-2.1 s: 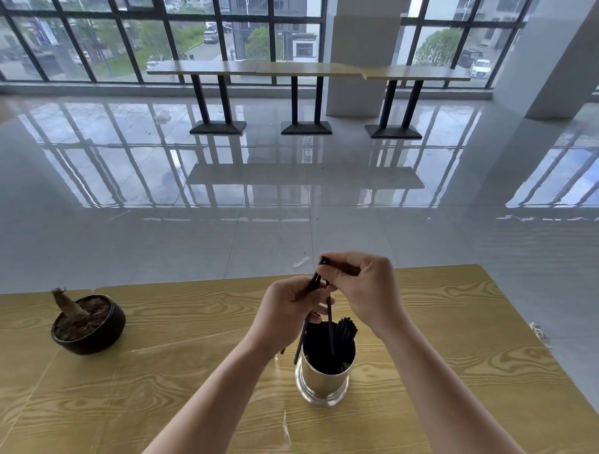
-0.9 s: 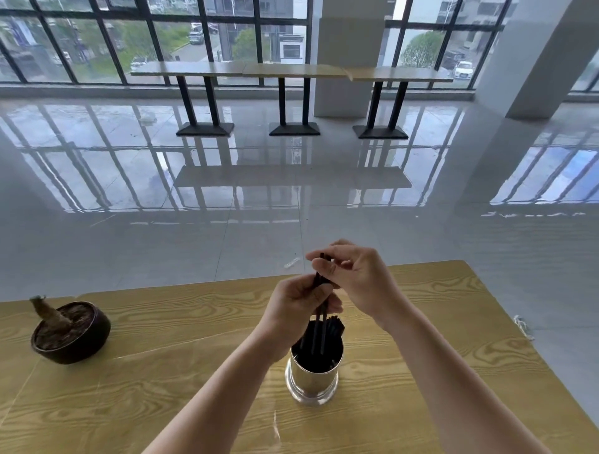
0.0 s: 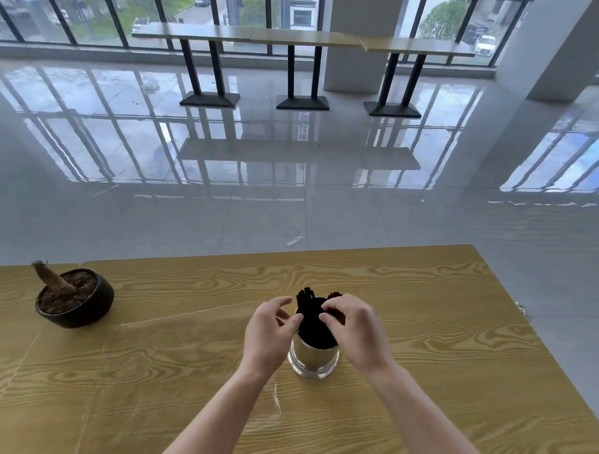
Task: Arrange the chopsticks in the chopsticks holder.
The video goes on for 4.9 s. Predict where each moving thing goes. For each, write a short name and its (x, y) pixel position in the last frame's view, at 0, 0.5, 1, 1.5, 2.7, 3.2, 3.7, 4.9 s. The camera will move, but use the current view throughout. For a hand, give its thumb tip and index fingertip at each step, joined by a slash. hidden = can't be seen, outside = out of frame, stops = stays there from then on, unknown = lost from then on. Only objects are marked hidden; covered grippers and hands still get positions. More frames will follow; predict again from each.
small bunch of black chopsticks: hidden hidden (307, 300) (305, 302) (324, 301) (334, 291) (359, 254) (309, 297)
left hand: (300, 313)/(293, 296) (303, 302)/(303, 293) (302, 298)/(304, 292) (302, 300)/(305, 296) (295, 302)/(300, 283) (314, 377)/(319, 354) (309, 334)/(314, 329) (325, 277)/(341, 281)
right hand: (321, 315)/(320, 304) (342, 316)/(340, 307) (314, 286)/(299, 275) (307, 291)/(303, 288) (340, 258)/(339, 252) (343, 263)/(342, 257) (390, 222)/(391, 214) (319, 233)/(321, 205)

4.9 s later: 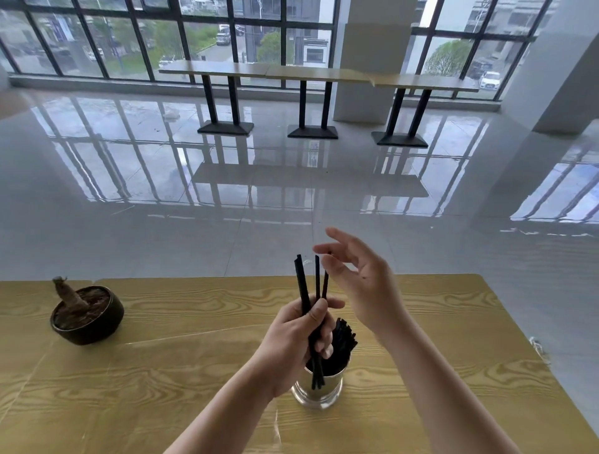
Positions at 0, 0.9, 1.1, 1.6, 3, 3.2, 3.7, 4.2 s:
small bunch of black chopsticks: (312, 320) (303, 337) (301, 339) (300, 341) (279, 316) (285, 317) (293, 331) (274, 325)
left hand: (327, 302)/(343, 306) (313, 301)/(328, 328) (312, 299)/(328, 328) (312, 301)/(336, 327) (277, 287)/(293, 285) (289, 292)/(302, 290) (307, 308)/(317, 302) (281, 287)/(284, 292)
right hand: (322, 259)/(324, 232) (315, 288)/(312, 283) (313, 286)/(311, 283) (312, 284)/(311, 286) (316, 347)/(323, 342) (311, 311)/(311, 299) (291, 271)/(291, 267) (349, 274)/(354, 277)

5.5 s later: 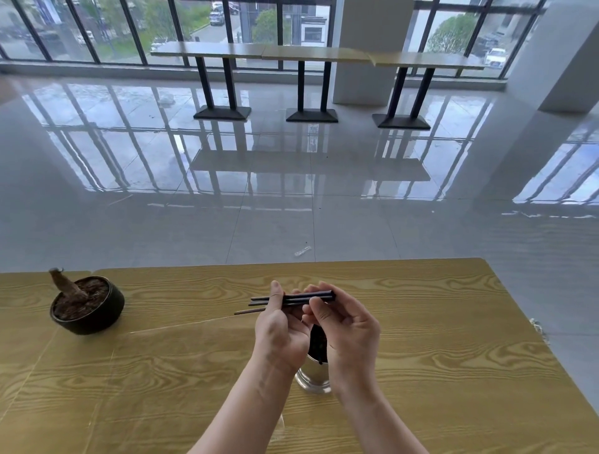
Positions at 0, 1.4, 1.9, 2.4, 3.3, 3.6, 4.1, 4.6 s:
small bunch of black chopsticks: (290, 301) (345, 310) (332, 308) hidden hidden hidden hidden hidden
left hand: (280, 280)/(298, 288) (325, 347)/(309, 338) (320, 324)/(313, 317) (329, 323)/(317, 306) (315, 301)/(307, 290) (321, 283)/(321, 285) (315, 286)/(314, 286) (312, 289)/(311, 291)
right hand: (312, 302)/(318, 287) (363, 289)/(365, 286) (331, 298)/(330, 282) (335, 318)/(334, 304) (315, 283)/(317, 284) (321, 271)/(319, 264) (329, 294)/(327, 296) (326, 298)/(321, 294)

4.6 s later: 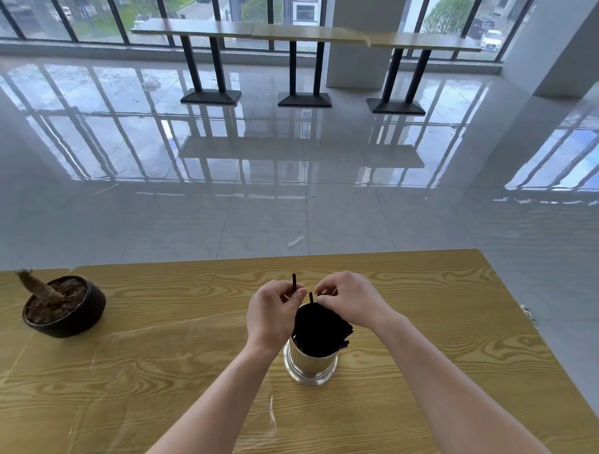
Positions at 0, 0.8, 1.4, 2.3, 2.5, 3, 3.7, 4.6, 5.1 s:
small bunch of black chopsticks: (297, 295) (302, 296) (308, 286) (295, 268) (312, 272) (343, 300) hidden hidden hidden
large bundle of black chopsticks: (322, 327) (322, 327) (322, 327) (322, 327) (322, 327) (322, 327) (322, 327) (318, 314) (315, 312)
left hand: (304, 288)/(303, 290) (305, 290)/(306, 290) (311, 273)/(317, 271) (269, 263)/(271, 265) (284, 274)/(287, 279) (305, 354)/(282, 318) (305, 328)/(296, 297) (305, 318)/(315, 307) (304, 319)/(308, 311)
right hand: (319, 297)/(314, 293) (304, 288)/(305, 288) (304, 254)/(302, 249) (349, 267)/(344, 255) (352, 259)/(349, 252) (344, 272)/(346, 276) (322, 303)/(315, 294) (314, 315)/(319, 300) (306, 312)/(317, 296)

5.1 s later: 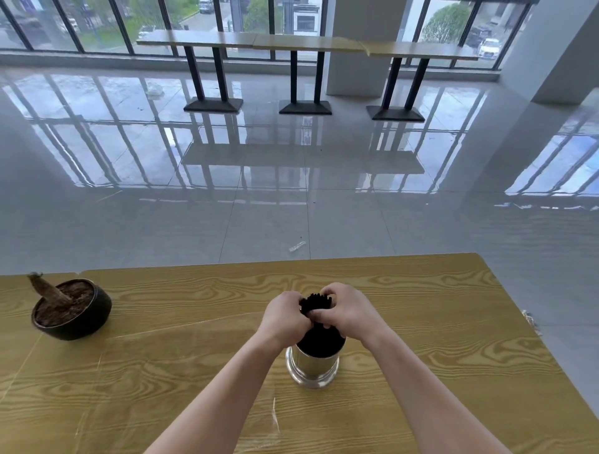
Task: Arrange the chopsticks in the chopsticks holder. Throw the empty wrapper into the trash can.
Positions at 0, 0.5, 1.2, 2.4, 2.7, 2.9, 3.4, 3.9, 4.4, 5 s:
clear plastic wrapper: (176, 384) (176, 384) (176, 384) (176, 384) (176, 384) (176, 384) (176, 384) (176, 384) (167, 402) (149, 409)
left hand: (306, 321)/(310, 314) (300, 316)/(297, 305) (307, 313)/(303, 309) (314, 325)/(309, 285) (302, 334)/(291, 286) (304, 332)/(285, 295) (292, 334)/(273, 297) (122, 432)/(107, 413) (99, 452)/outside outside/(77, 450)
right hand: (308, 315)/(318, 299) (329, 320)/(341, 295) (325, 310)/(323, 291) (318, 318)/(321, 284) (322, 320)/(338, 281) (320, 328)/(342, 294) (321, 323)/(334, 290) (251, 408)/(255, 392) (251, 413)/(273, 397) (235, 385)/(235, 387)

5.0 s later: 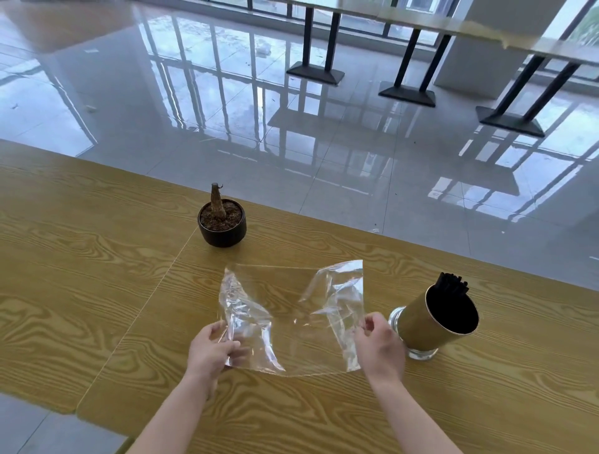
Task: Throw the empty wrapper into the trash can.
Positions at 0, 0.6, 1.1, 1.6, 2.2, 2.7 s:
clear plastic wrapper: (293, 318) (265, 339) (217, 379) outside outside outside
left hand: (237, 349)/(229, 329) (255, 347)/(265, 356) (198, 413)/(197, 394) outside outside outside
right hand: (360, 326)/(361, 329) (263, 401)/(235, 375) (274, 376)/(271, 367) outside outside outside

